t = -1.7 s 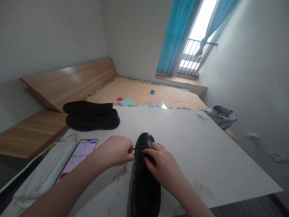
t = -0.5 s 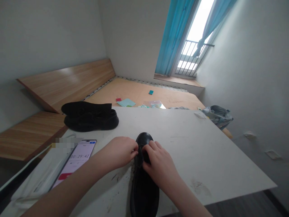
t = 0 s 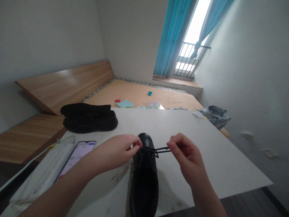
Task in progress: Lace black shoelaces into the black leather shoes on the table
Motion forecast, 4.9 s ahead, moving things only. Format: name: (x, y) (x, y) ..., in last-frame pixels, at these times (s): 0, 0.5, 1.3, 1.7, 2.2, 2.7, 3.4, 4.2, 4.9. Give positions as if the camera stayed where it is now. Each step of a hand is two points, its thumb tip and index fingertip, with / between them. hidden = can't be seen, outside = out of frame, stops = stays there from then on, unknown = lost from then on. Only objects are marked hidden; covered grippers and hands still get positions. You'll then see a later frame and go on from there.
black shoelace: (159, 150) (156, 156) (155, 142) (156, 143) (164, 155) (154, 137) (151, 134) (155, 143) (157, 154)
left hand: (139, 147)/(140, 154) (154, 150)/(155, 156) (153, 140)/(156, 141) (154, 142)/(158, 145) (145, 138)/(154, 134) (152, 165)/(149, 150) (152, 160)/(147, 149) (128, 110)/(124, 123) (149, 159)/(152, 161)
right hand: (168, 142)/(169, 150) (156, 144)/(152, 148) (155, 141)/(155, 141) (153, 141)/(152, 145) (166, 152)/(168, 162) (153, 129)/(156, 142) (147, 127)/(153, 139) (180, 113)/(179, 118) (159, 160)/(159, 167)

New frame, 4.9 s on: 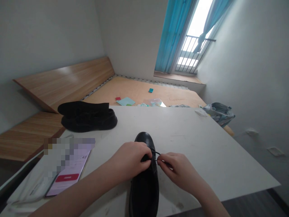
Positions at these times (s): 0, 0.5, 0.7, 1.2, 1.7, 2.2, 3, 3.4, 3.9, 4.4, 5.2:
black shoelace: (157, 156) (155, 156) (153, 153) (139, 150) (140, 151) (142, 149) (137, 151) (139, 153) (154, 148) (153, 156) (155, 156)
left hand: (149, 161)/(151, 162) (148, 153)/(147, 156) (147, 150)/(144, 158) (132, 150)/(136, 150) (133, 152)/(139, 148) (139, 147)/(143, 144) (131, 154)/(128, 162) (136, 155)/(132, 162) (148, 151)/(151, 154) (149, 144)/(150, 149) (154, 146)/(156, 152)
right hand: (159, 161)/(159, 169) (157, 158)/(152, 153) (155, 153)/(152, 161) (147, 161)/(141, 162) (143, 159)/(140, 162) (140, 155)/(137, 157) (143, 153)/(141, 158) (144, 158)/(141, 160) (155, 148)/(150, 153) (153, 146)/(152, 150) (154, 146)/(154, 152)

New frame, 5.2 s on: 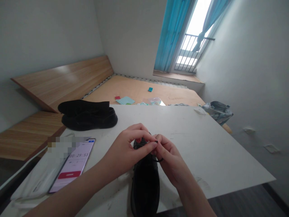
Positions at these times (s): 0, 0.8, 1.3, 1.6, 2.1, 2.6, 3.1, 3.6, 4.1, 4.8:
black shoelace: (156, 151) (154, 142) (157, 149) (158, 139) (155, 132) (153, 132) (153, 133) (157, 142) (156, 138) (149, 153)
right hand: (155, 142)/(155, 148) (155, 136)/(153, 162) (172, 111)/(171, 130) (166, 100)/(162, 114) (167, 121)/(163, 122) (149, 153)/(145, 154) (146, 153)/(147, 153) (148, 149)/(149, 158) (169, 138)/(164, 141) (159, 154)/(157, 153)

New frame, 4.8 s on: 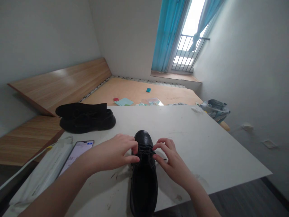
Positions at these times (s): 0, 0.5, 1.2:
left hand: (139, 157)/(135, 154) (132, 158)/(127, 163) (133, 155)/(129, 160)
right hand: (157, 153)/(154, 152) (157, 152)/(158, 157) (158, 145)/(153, 138)

